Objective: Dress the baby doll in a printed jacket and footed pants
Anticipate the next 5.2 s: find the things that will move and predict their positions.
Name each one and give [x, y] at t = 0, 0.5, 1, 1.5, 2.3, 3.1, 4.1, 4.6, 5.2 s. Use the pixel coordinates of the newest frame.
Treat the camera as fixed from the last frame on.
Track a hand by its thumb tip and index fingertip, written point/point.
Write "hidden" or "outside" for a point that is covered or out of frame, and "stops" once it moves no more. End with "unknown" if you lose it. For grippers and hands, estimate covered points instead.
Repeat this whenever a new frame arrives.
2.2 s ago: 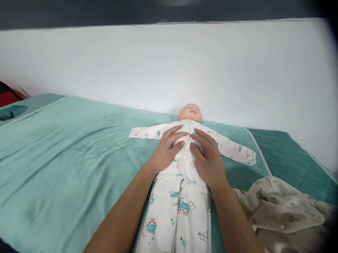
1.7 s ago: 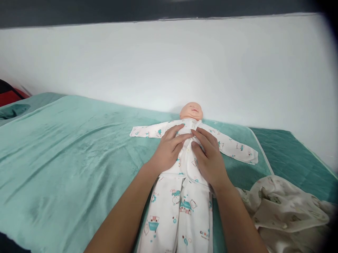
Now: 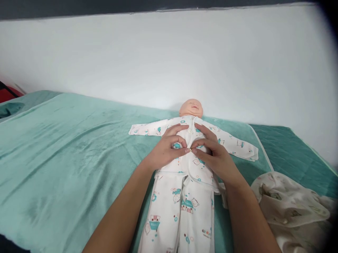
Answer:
white jacket with teal print: [189, 153] [188, 153] [187, 154] [189, 154] [190, 150] [213, 141] [226, 167] stops
cream baby clothes with olive print: [293, 211] [293, 211] [293, 211] [293, 211] [293, 211] [293, 211] [293, 211] outside outside
left hand: [190, 150]/[187, 152] [189, 148]/[187, 150] [189, 147]/[189, 150] [187, 152]/[190, 149] [148, 126]/[144, 128] [166, 132]/[171, 128] [166, 138]/[173, 127] [164, 152]/[167, 141] [163, 151]/[168, 143]
right hand: [193, 149]/[193, 150] [192, 151]/[193, 151] [191, 150]/[193, 150] [192, 146]/[193, 148] [197, 139]/[200, 140] unknown

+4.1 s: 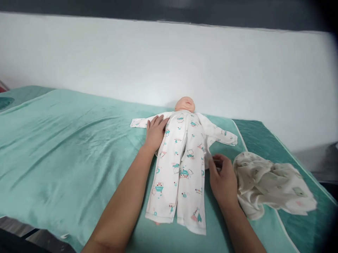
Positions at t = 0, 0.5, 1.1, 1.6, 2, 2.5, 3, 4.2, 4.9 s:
baby doll: [183, 128] [183, 128] [183, 128] [183, 128] [184, 135] [183, 136] [184, 135] [189, 135] [188, 130]
white jacket with teal print: [208, 134] [208, 134] [208, 134] [208, 134] [194, 119] [189, 117] [153, 135] [157, 137] [161, 138]
cream baby clothes with olive print: [272, 184] [319, 203] [323, 209] [286, 194] stops
left hand: [164, 129]/[171, 119] [163, 140]/[165, 131] [162, 140]/[166, 133] [163, 130]/[165, 123] [159, 122]/[164, 115] [154, 119]/[154, 115] [154, 120]/[156, 112] [149, 125]/[153, 121] [151, 125]/[155, 119]
right hand: [210, 159]/[212, 156] [248, 191]/[242, 181] [263, 192]/[254, 180] [220, 173]/[216, 163] [171, 116]/[169, 110] [167, 119]/[165, 118] [160, 125]/[161, 123] [164, 121]/[163, 119] [203, 123]/[200, 119]

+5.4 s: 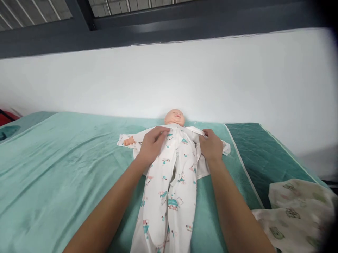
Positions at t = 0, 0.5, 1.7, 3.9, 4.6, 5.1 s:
baby doll: [175, 142] [173, 135] [168, 134] [165, 144] stops
white jacket with teal print: [200, 153] [202, 160] [200, 157] [196, 149] stops
white pants with teal print: [170, 190] [170, 190] [170, 190] [164, 201] [164, 206] [163, 210]
left hand: [165, 133]/[170, 132] [191, 140]/[191, 140] [191, 141]/[197, 136] [160, 146]/[153, 146] [152, 150]/[150, 149] [146, 171]/[145, 173]
right hand: [203, 136]/[202, 131] [200, 135]/[199, 135] [204, 135]/[202, 132] [166, 149]/[174, 143] [183, 167]/[187, 173] [182, 166]/[188, 175]

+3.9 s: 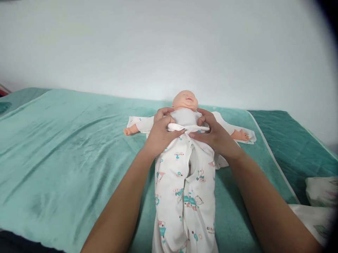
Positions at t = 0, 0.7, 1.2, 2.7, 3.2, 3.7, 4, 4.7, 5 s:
white pants with teal print: [185, 190] [186, 204] [187, 215] [188, 200] [186, 213] [186, 224] [183, 221] outside hidden
left hand: [183, 130]/[174, 130] [170, 134]/[169, 134] [166, 158]/[166, 161] [172, 168]/[168, 159] [169, 182]/[168, 179] [168, 191]/[166, 180] [166, 196]/[168, 190] outside unknown
right hand: [191, 134]/[200, 128] [213, 155]/[214, 162] [210, 154]/[213, 164] [206, 154]/[206, 163] [198, 184]/[201, 183] [199, 216]/[202, 212] outside/[197, 215] outside unknown

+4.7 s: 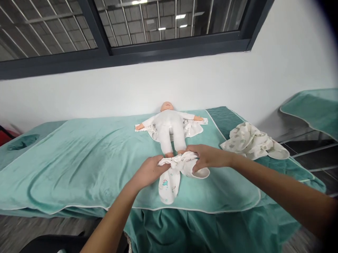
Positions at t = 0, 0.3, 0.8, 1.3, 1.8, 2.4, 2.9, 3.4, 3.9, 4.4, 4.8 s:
baby doll: [170, 124] [170, 124] [170, 124] [170, 124] [170, 124] [170, 124] [170, 124] [170, 126] [169, 122] [152, 118] [123, 124]
white pants with teal print: [178, 171] [180, 155] [183, 138] [174, 141] [178, 129] [179, 127] [160, 126] [156, 159] [146, 142] stops
left hand: [171, 164]/[167, 170] [171, 148]/[173, 147] [159, 129]/[153, 128] [159, 136]/[152, 132] [154, 122]/[150, 115] [151, 99]/[141, 110] [156, 110]/[151, 96] [147, 143]/[145, 138] [164, 125]/[165, 125] [137, 117]/[137, 119] [113, 126]/[115, 124]
right hand: [191, 172]/[186, 159] [193, 126]/[191, 139] [178, 123]/[187, 115] [188, 102]/[199, 102] [186, 87]/[198, 89] [198, 81]/[210, 88] unknown

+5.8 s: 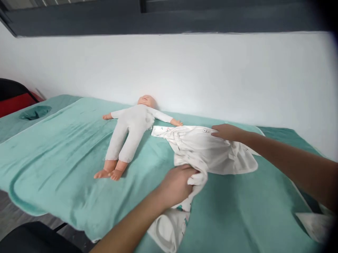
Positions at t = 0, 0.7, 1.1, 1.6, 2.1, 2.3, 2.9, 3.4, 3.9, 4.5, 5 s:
white jacket with teal print: [212, 149] hidden hidden hidden outside outside hidden hidden hidden hidden hidden
white pants with teal print: [182, 200] outside hidden outside outside outside hidden hidden hidden hidden hidden
cream baby clothes with olive print: [320, 226] [320, 226] [320, 226] [320, 226] [320, 226] [320, 226] [320, 226] [320, 226] [320, 226] [279, 183] [243, 166]
left hand: [192, 176]/[197, 173] [256, 208]/[253, 190] outside/[299, 241] outside/[106, 240] outside outside outside [165, 229]/[158, 217] outside [261, 181]/[248, 173] [263, 192]/[253, 163]
right hand: [210, 134]/[212, 135] outside/[277, 205] outside/[245, 206] outside outside/[208, 239] outside/[208, 240] outside unknown

